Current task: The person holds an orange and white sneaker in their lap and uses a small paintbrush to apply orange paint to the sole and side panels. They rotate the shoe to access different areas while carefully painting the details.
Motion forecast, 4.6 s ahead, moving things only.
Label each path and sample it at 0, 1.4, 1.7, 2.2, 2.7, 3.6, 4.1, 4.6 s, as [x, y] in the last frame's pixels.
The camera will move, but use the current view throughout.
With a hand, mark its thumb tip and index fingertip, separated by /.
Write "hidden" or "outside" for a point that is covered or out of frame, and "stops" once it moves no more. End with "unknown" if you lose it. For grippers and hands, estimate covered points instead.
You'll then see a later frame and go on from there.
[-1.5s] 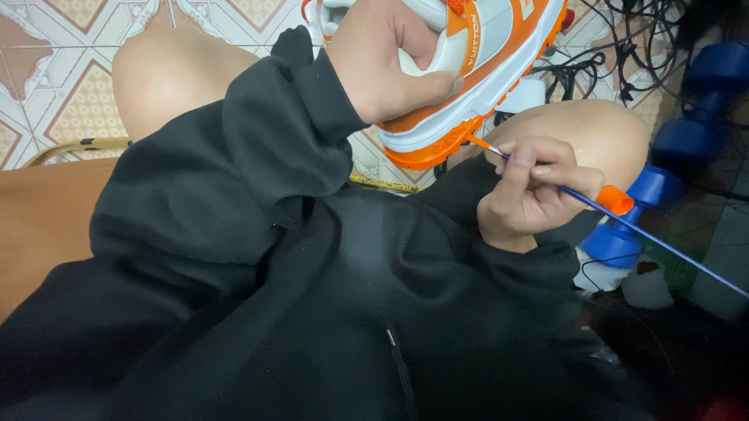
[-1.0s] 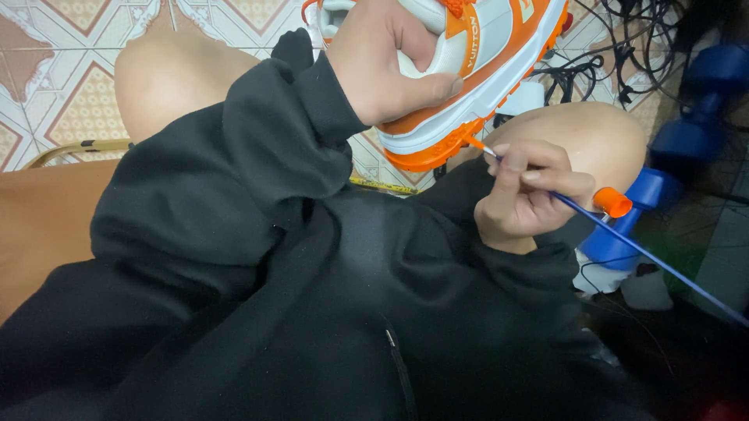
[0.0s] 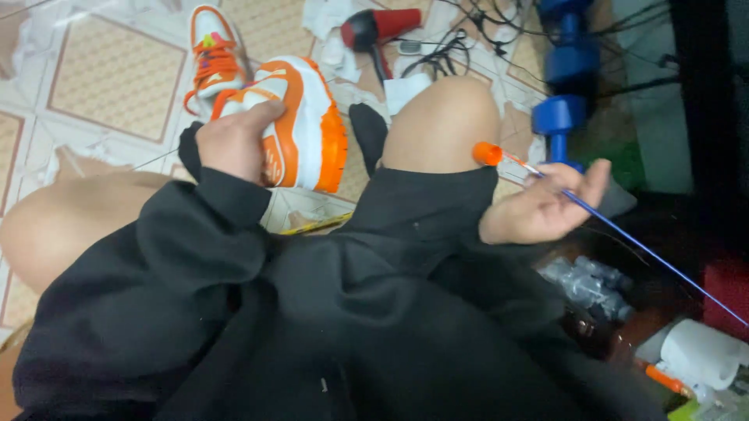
orange and white sneaker: [293, 119] [296, 94] [299, 78] [298, 86] [298, 87] stops
thin blue paintbrush: [624, 234] [590, 239] [480, 206] [456, 202] [455, 205] [457, 207] [459, 206] [457, 199]
left hand: [282, 111]/[276, 113] [290, 106]/[269, 140] [293, 113]/[277, 150] [297, 117]/[264, 155] [301, 120]/[262, 158] [306, 123]/[271, 154] [306, 126]/[284, 153] [307, 127]/[284, 151]
right hand: [564, 176]/[605, 167] [545, 193]/[558, 188] [410, 161]/[434, 180] [377, 155]/[405, 171] [376, 155]/[404, 172] [371, 167]/[397, 181] [372, 167]/[398, 179] [371, 158]/[396, 174]

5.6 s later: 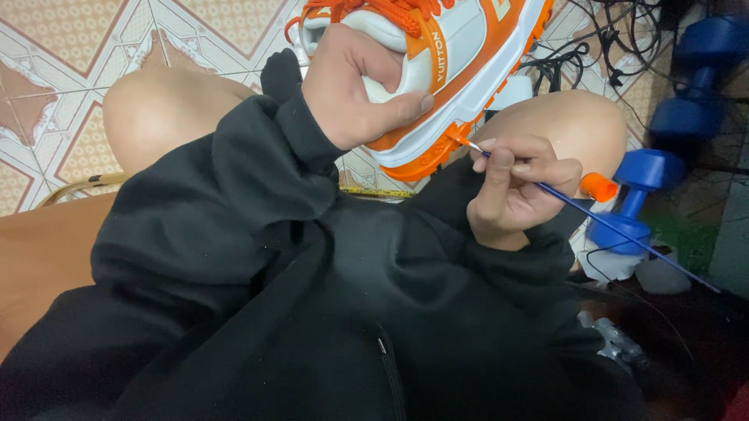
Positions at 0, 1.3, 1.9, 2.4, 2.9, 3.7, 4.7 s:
thin blue paintbrush: [584, 212] [577, 212] [578, 215] [584, 218] [583, 220] [585, 224] [560, 233]
left hand: [434, 94]/[388, 109] [435, 92]/[392, 110] [432, 90]/[390, 108] [433, 92]/[373, 107] [434, 88]/[380, 108] [432, 83]/[394, 102] [435, 84]/[385, 105]
right hand: [505, 146]/[527, 172] [500, 141]/[524, 168] [499, 138]/[520, 165] [510, 140]/[529, 169] [503, 140]/[522, 167] [500, 146]/[519, 173] [485, 155]/[507, 183]

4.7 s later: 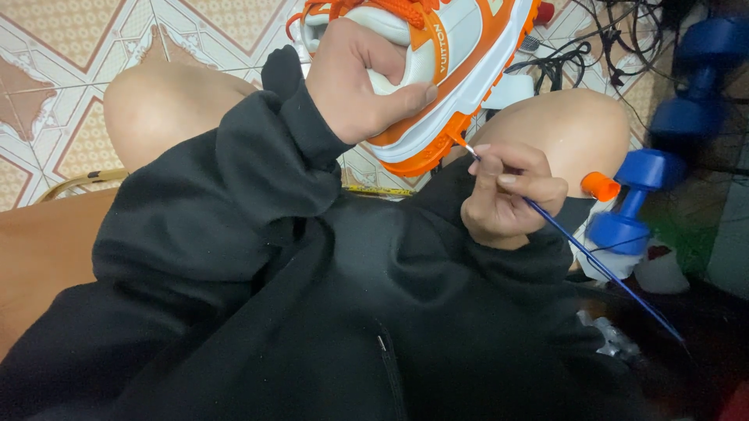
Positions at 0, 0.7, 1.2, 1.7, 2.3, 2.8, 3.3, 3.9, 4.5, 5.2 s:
thin blue paintbrush: [563, 232] [564, 226] [562, 233] [559, 238] [552, 245] [559, 236] [550, 245] [561, 248] [546, 254] [575, 221]
left hand: [439, 81]/[388, 102] [440, 83]/[380, 101] [439, 85]/[381, 105] [438, 88]/[373, 100] [439, 85]/[375, 100] [440, 84]/[383, 103] [438, 85]/[378, 102] [435, 76]/[400, 93] [436, 74]/[383, 96] [435, 74]/[397, 94]
right hand: [489, 153]/[510, 181] [491, 149]/[512, 173] [483, 155]/[504, 179] [476, 163]/[497, 182] [460, 176]/[481, 188] [469, 167]/[489, 183] [457, 180]/[479, 193] [473, 177]/[494, 191] [464, 177]/[482, 190] [494, 141]/[512, 165]

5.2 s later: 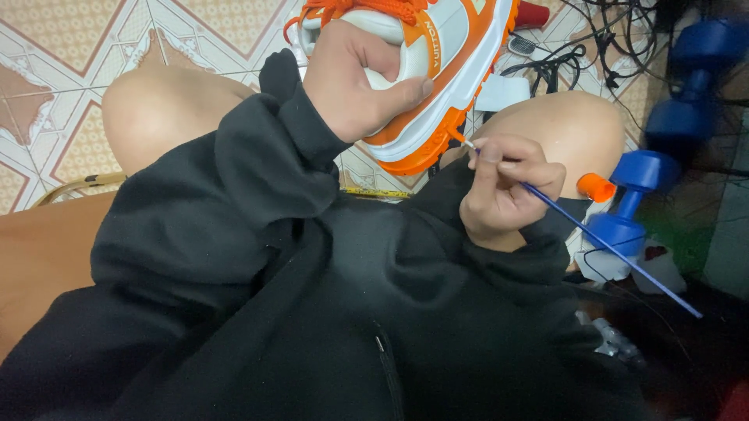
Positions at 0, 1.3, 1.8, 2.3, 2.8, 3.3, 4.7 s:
thin blue paintbrush: [572, 221] [570, 228] [564, 230] [562, 235] [557, 241] [564, 240] [577, 219]
right hand: [492, 143]/[510, 166] [496, 147]/[514, 176] [485, 154]/[505, 179] [482, 163]/[503, 187] [476, 170]/[497, 189] [484, 162]/[504, 188] [485, 146]/[505, 170]

